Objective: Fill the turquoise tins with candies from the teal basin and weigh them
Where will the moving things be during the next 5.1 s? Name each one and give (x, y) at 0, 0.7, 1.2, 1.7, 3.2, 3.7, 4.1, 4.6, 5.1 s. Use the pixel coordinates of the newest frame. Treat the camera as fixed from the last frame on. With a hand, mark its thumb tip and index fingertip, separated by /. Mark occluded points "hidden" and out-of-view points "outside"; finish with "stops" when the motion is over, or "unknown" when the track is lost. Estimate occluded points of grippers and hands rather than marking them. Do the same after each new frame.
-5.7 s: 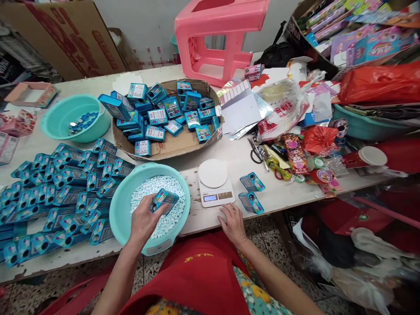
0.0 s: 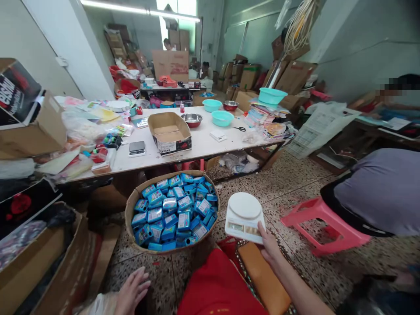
white scale with round platform: (245, 217) (212, 187) (209, 142) (209, 138) hidden hidden hidden hidden hidden
white scale with square platform: (218, 136) (218, 136) (218, 136) (218, 136) (159, 254) outside outside hidden hidden
left hand: (144, 270)/(142, 269) (206, 186)/(206, 184) (208, 141)/(206, 144) (208, 137)/(204, 138) (133, 308)/(130, 302) unknown
right hand: (255, 222)/(253, 221) (226, 184)/(219, 187) unknown

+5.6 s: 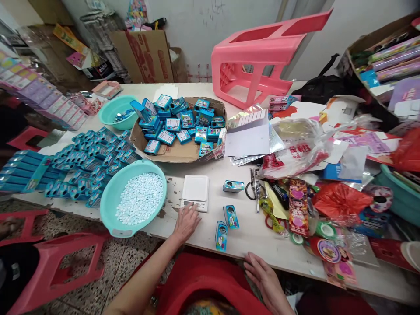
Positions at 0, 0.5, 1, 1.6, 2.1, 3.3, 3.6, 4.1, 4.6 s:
turquoise tin: (221, 235) (221, 235) (216, 237) (210, 238) (190, 223) (143, 199) (183, 194) (190, 194) (190, 194)
left hand: (199, 219)/(201, 217) (196, 204)/(198, 204) (204, 184)/(205, 178) (152, 189)/(154, 183) (148, 201)/(145, 203) (107, 175)/(112, 188) (140, 199)/(138, 193) (145, 209)/(145, 205) (146, 210)/(147, 208)
right hand: (252, 257)/(249, 255) (237, 252)/(237, 251) unknown

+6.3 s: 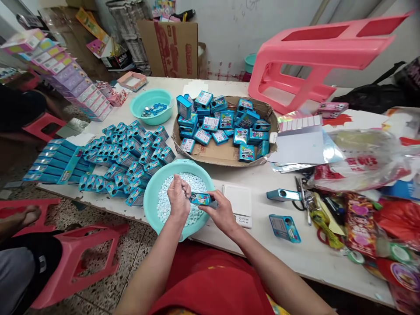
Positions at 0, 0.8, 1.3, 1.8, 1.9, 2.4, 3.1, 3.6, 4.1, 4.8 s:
turquoise tin: (285, 228) (285, 228) (285, 228) (285, 228) (285, 228) (285, 228) (256, 209) (240, 197) stops
turquoise tin: (201, 199) (246, 200) (246, 200) (246, 200) (241, 199) (104, 224) (129, 201) stops
left hand: (177, 174)/(184, 186) (199, 209)/(197, 204) (199, 210)/(200, 210) (199, 211)/(198, 203) (207, 214)/(203, 198) (113, 225)/(96, 227) (170, 205)/(166, 196) (203, 210)/(196, 205) (191, 196)/(189, 196) (189, 201)/(189, 200)
right hand: (200, 206)/(203, 195) (258, 215)/(265, 202) (264, 250)/(262, 243) (251, 212)/(257, 199) (238, 206)/(241, 196) (273, 228)/(307, 221) (255, 215)/(262, 207) (283, 196)/(298, 188) (288, 202)/(294, 196) (248, 206)/(250, 194)

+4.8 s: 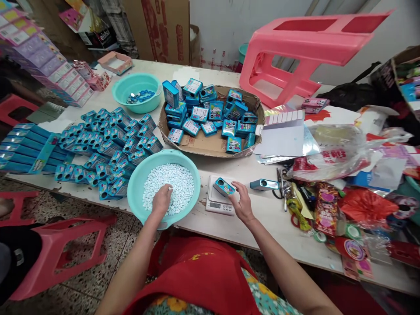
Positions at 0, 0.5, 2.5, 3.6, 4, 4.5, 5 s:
turquoise tin: (224, 187) (221, 186) (227, 184) (201, 187) (180, 189) (223, 185) (228, 184)
left hand: (173, 189)/(173, 189) (164, 172)/(166, 182) (223, 185)/(227, 164) (162, 169)/(165, 178) (153, 161)/(158, 176) (173, 183)/(170, 178) (197, 178)/(198, 173)
right hand: (230, 194)/(232, 183) (217, 189)/(221, 183) (269, 187)/(279, 177) (200, 192)/(201, 182) (178, 196)/(180, 185) (222, 189)/(226, 181) (248, 194)/(252, 187)

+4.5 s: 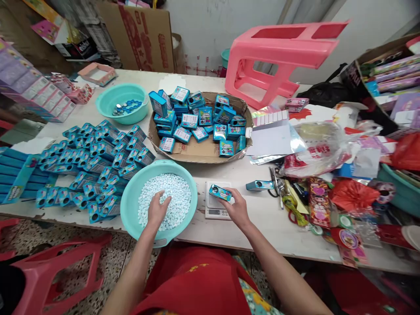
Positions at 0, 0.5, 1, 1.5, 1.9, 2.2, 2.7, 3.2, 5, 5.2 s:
turquoise tin: (260, 186) (260, 186) (260, 186) (260, 186) (260, 186) (260, 186) (260, 186) (260, 186) (223, 185) (221, 187)
turquoise tin: (220, 193) (225, 192) (225, 192) (216, 195) (233, 199) (244, 219) (240, 218) (93, 230) (75, 212) (75, 212)
turquoise tin: hidden hidden hidden hidden (105, 205) (194, 190) (224, 190) stops
left hand: (170, 197)/(166, 192) (193, 190)/(194, 184) (181, 195)/(183, 191) (99, 226)/(94, 222) (108, 210)/(96, 209) (189, 199)/(185, 188) (232, 220)/(238, 195) (104, 229)/(84, 230) (85, 213)/(63, 211) (156, 201)/(154, 194)
right hand: (220, 199)/(223, 190) (246, 200)/(249, 192) (234, 196)/(236, 185) (220, 201)/(216, 194) (229, 202)/(236, 194) (239, 222)/(243, 214) (234, 228)/(238, 212) (237, 190)/(240, 180) (222, 189)/(222, 182) (215, 191)/(217, 177)

